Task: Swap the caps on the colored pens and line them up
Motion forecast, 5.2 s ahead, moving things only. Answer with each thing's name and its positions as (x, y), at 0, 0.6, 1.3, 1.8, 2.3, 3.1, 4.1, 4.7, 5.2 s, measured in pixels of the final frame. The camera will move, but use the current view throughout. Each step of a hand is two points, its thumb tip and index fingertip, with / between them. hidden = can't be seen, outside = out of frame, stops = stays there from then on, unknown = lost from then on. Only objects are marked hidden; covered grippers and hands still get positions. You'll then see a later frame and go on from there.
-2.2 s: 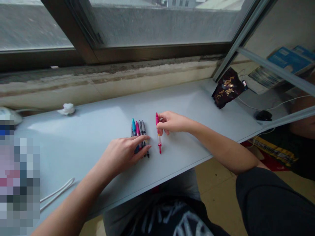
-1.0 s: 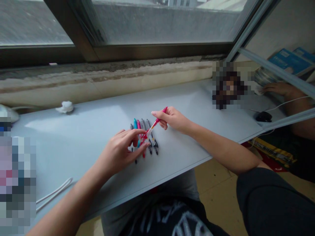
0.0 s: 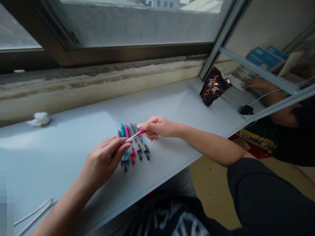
red gel pen: (136, 135) (132, 133) (132, 132) (130, 131) (132, 126) (135, 125) (136, 124) (135, 130) (132, 130)
left hand: (129, 144)/(131, 144) (126, 141)/(125, 147) (126, 139)/(124, 147) (125, 138)/(121, 148) (124, 135)/(131, 135) (127, 137)/(132, 137) (126, 137)/(132, 139) stops
right hand: (132, 129)/(155, 134) (135, 125)/(149, 132) (141, 130)/(142, 122) (140, 123)/(144, 120) (141, 124)/(146, 115) (143, 113)/(150, 108) (146, 102)/(153, 103) (137, 119)/(151, 125) (139, 120)/(150, 127)

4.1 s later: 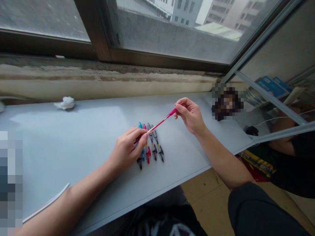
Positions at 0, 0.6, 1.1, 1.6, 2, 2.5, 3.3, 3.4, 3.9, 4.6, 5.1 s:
red gel pen: (157, 125) (155, 130) (154, 129) (153, 131) (158, 134) (152, 131) (161, 127) (160, 129) (160, 138) (164, 139) (164, 141)
left hand: (147, 135)/(150, 139) (148, 136)/(149, 139) (146, 134)/(146, 138) (147, 135)/(147, 138) (153, 149)/(159, 139) (158, 154)/(163, 149) (138, 135)/(141, 133) (137, 132)/(139, 130) (137, 132)/(140, 132) (142, 135)/(143, 134) (144, 135)/(145, 136)
right hand: (174, 107)/(176, 108) (161, 120)/(169, 128) (164, 121)/(167, 129) (163, 126)/(169, 132) (164, 119)/(172, 129) (155, 140)/(152, 127) (157, 155)/(150, 136) (157, 155)/(151, 139) (161, 161)/(155, 153) (162, 161)/(160, 155) (164, 162)/(161, 157)

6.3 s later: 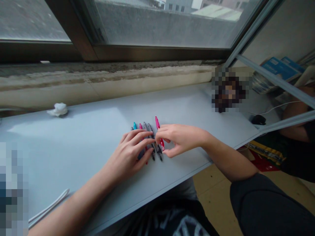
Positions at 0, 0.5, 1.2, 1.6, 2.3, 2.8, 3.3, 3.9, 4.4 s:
red gel pen: (160, 134) (165, 134) (168, 135) stops
black gel pen with gray grip: (156, 142) (156, 142) (154, 138) (150, 133) (156, 140) (151, 136) (149, 134) (151, 128) (151, 128)
left hand: (150, 148)/(155, 144) (149, 147)/(151, 145) (149, 145)/(146, 144) (148, 144)/(148, 140) (149, 149)/(152, 148) (143, 143)/(146, 148) (142, 140)/(143, 145) stops
right hand: (164, 152)/(162, 148) (166, 154)/(167, 146) (159, 148)/(167, 148) (150, 144)/(162, 146) (151, 134)/(173, 144) (156, 134)/(164, 133) (156, 130)/(161, 130) (162, 117)/(162, 113) (164, 113)/(165, 109)

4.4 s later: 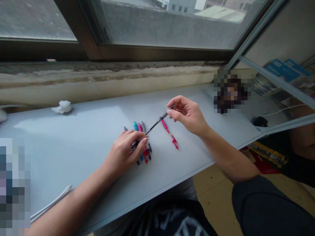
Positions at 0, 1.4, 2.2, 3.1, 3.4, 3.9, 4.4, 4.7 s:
black gel pen with gray grip: (153, 127) (149, 132) (152, 132) (162, 140) stops
left hand: (145, 139)/(146, 141) (145, 137)/(146, 137) (148, 141)/(152, 130) (161, 163)/(168, 158) (160, 161)/(167, 160) stops
right hand: (166, 112)/(168, 109) (160, 125)/(169, 131) (159, 122)/(173, 132) (155, 125)/(168, 131) (154, 126)/(167, 131) (153, 125)/(166, 131) (155, 126)/(167, 132) (157, 126)/(167, 131)

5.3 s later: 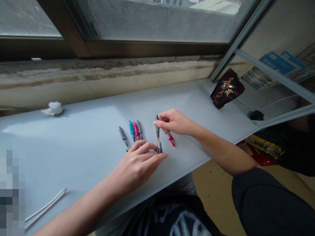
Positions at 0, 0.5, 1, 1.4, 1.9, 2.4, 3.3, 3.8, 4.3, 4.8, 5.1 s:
black gel pen with gray grip: (158, 138) (158, 139) (162, 133) (164, 134) (166, 136) stops
black gel pen with gray grip: (141, 134) (141, 134) (141, 134) (145, 137) (140, 126) (153, 134) (141, 128) (143, 126) (145, 124) (151, 119) (150, 119)
left hand: (158, 158)/(167, 155) (159, 159)/(165, 151) (157, 152)/(155, 145) (150, 147)/(140, 150) (135, 137)/(135, 144) (147, 144)/(143, 144) (135, 136)/(133, 140) (133, 134)/(133, 137) (134, 135)/(136, 141) (136, 135)/(134, 137) (136, 135)/(134, 136)
right hand: (151, 124)/(164, 128) (150, 127)/(162, 132) (153, 120)/(165, 123) (152, 124)/(162, 127) (147, 126)/(164, 131) (148, 119)/(168, 130) (153, 123)/(155, 123) (154, 123)/(156, 121) (161, 121)/(158, 115) (163, 102)/(164, 102) (165, 98)/(167, 99)

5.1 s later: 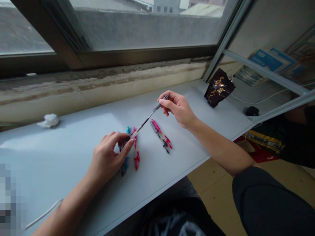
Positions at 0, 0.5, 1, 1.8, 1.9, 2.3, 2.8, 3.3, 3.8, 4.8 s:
black gel pen with gray grip: (144, 123) (139, 134) (138, 132) (138, 134) (138, 135) (150, 145) (151, 145) (152, 145) (153, 145) (152, 142)
left hand: (132, 141)/(130, 142) (133, 141)/(131, 141) (132, 140)/(130, 141) (132, 141)/(129, 143) (134, 143)/(132, 142) (154, 168)/(155, 168) (154, 166)/(156, 168) (154, 167)/(158, 167) (154, 167)/(158, 167) (151, 164)/(158, 166)
right hand: (158, 102)/(160, 103) (145, 123)/(156, 127) (149, 123)/(158, 127) (146, 122)/(166, 129) (145, 120)/(162, 127) (141, 135)/(156, 132) (140, 136)/(155, 133) (141, 134)/(157, 132) (141, 134)/(156, 132) (142, 132)/(156, 131)

